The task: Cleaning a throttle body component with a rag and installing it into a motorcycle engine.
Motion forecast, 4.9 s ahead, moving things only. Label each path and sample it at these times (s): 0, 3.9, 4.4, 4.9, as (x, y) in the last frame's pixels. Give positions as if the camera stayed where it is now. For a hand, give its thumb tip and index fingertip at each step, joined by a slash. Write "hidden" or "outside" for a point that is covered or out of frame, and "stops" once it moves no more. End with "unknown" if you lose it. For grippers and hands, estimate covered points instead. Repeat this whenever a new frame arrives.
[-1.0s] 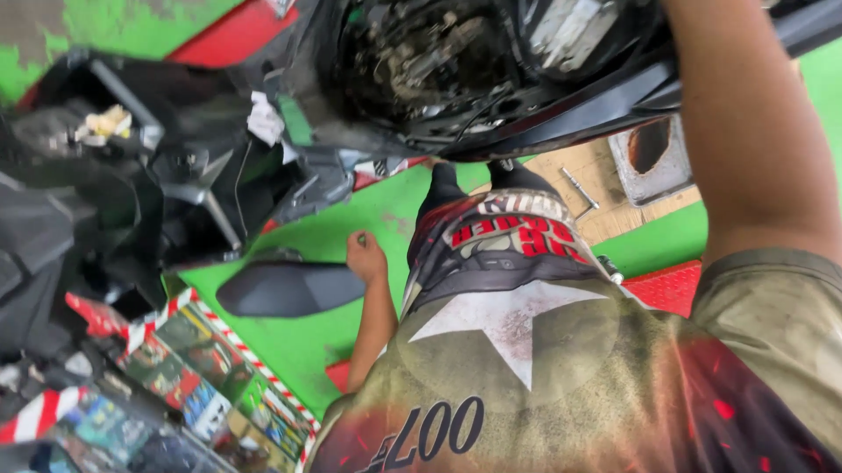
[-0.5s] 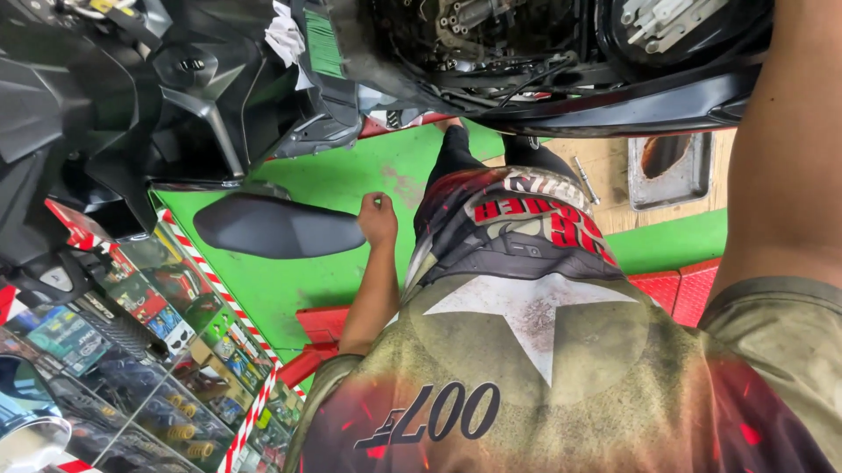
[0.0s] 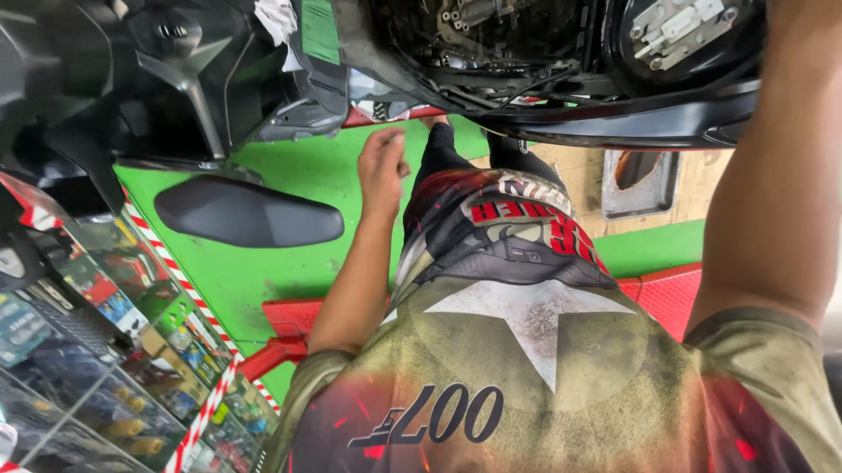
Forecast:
small metal bolt: hidden (356, 220) (352, 218) (364, 189)
left hand: (399, 139)/(403, 131) (354, 228)/(362, 207) (352, 223)/(356, 201) (361, 195)/(354, 173)

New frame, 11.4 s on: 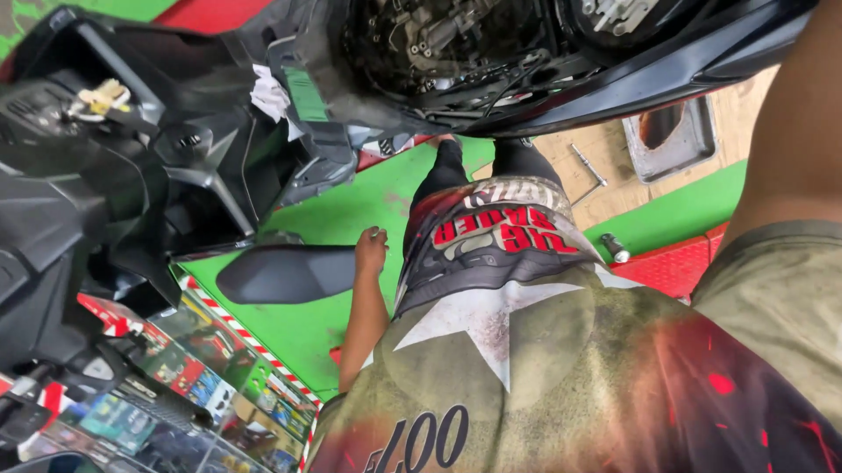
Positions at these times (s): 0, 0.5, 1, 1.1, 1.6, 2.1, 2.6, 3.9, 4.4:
small metal bolt: (376, 235) (385, 231) (382, 230) (386, 243) (415, 289) (403, 271) stops
left hand: (384, 228)/(378, 226) (393, 227)/(388, 225) (388, 229)/(383, 227) (391, 239)/(387, 238) (416, 283)/(417, 281) (404, 268)/(405, 264) stops

